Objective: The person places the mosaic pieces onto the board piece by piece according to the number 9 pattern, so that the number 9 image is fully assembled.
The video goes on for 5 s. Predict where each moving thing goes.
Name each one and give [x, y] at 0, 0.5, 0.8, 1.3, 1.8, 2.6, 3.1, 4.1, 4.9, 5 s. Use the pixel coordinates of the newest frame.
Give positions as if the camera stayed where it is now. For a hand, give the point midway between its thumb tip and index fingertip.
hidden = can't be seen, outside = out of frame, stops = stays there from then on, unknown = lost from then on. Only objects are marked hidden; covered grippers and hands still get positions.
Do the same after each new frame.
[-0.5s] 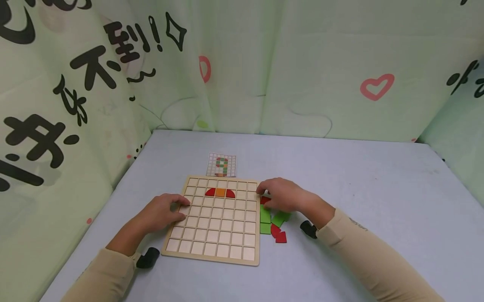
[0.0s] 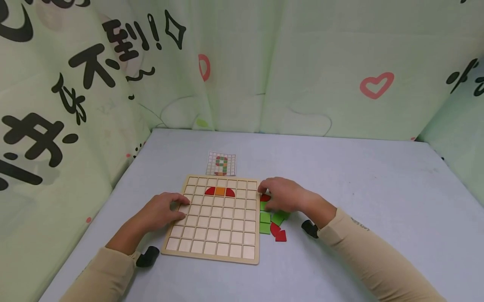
green square tile: [263, 206] [264, 203] [264, 203] [265, 203] [265, 203] [264, 200] [253, 198] [219, 199] [209, 201] [209, 201]
right hand: [272, 200] [274, 201] [274, 201] [274, 200] [274, 200] [272, 198] [262, 195] [232, 198] [220, 199] [219, 199]

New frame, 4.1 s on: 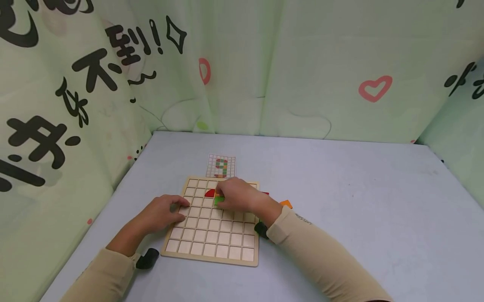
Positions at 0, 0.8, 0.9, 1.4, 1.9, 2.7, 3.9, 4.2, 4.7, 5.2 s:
green square tile: [219, 200] [209, 203] stops
right hand: [232, 200] [219, 201] [219, 200] [217, 199] [216, 201] [220, 198] [256, 192] [267, 193] [276, 193] [281, 194]

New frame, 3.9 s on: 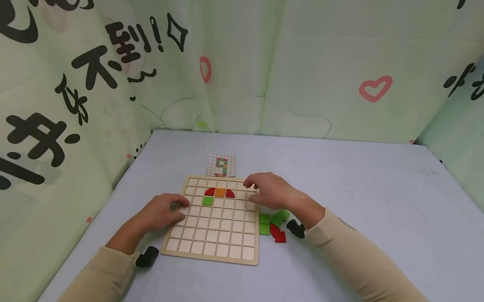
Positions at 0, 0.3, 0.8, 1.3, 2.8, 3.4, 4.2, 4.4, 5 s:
orange square tile: hidden hidden hidden hidden [285, 202] [284, 202] [257, 198] [249, 199] [235, 202]
right hand: [257, 191] [267, 192] [276, 192] [281, 194] [295, 199] [294, 199] [267, 198] [259, 198] [245, 200]

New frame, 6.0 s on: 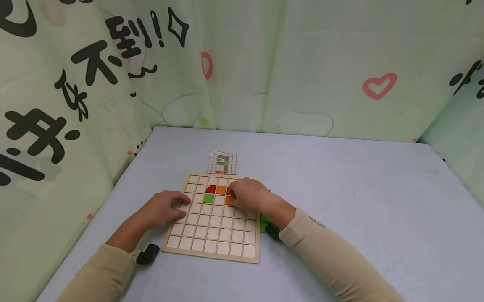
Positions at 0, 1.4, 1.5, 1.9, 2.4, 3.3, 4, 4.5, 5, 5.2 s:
green square tile: [263, 218] [263, 218] [263, 218] [263, 218] [263, 218] [263, 218] [265, 216] [262, 210] [248, 209] [243, 210]
right hand: [240, 198] [241, 200] [242, 200] [252, 199] [264, 200] [275, 212] [275, 216] [272, 209] [257, 208] [252, 210]

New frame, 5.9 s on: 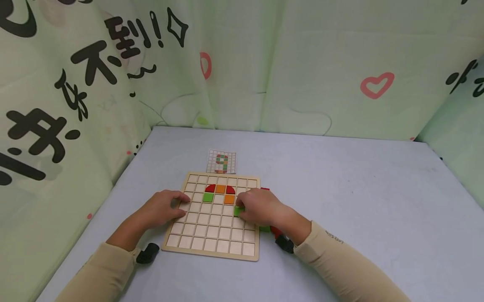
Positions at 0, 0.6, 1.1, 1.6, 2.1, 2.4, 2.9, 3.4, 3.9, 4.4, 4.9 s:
green square tile: [238, 211] [238, 211] [234, 210] [230, 210] stops
right hand: [249, 208] [250, 210] [244, 209] [241, 211] [240, 211] [239, 211] [240, 212] [241, 207] [256, 201] [267, 205] [274, 210]

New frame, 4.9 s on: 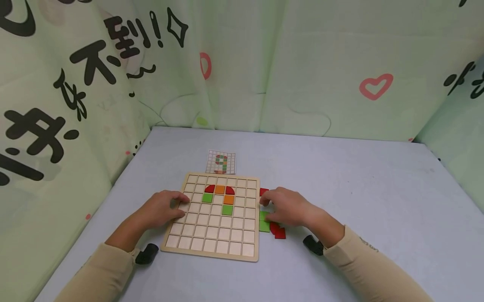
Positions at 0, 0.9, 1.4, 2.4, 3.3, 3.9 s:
green square tile: [263, 216] [263, 212] [263, 210] [260, 207] [244, 206] [232, 204]
right hand: [274, 210] [274, 209] [274, 209] [271, 205] [253, 202] [242, 202]

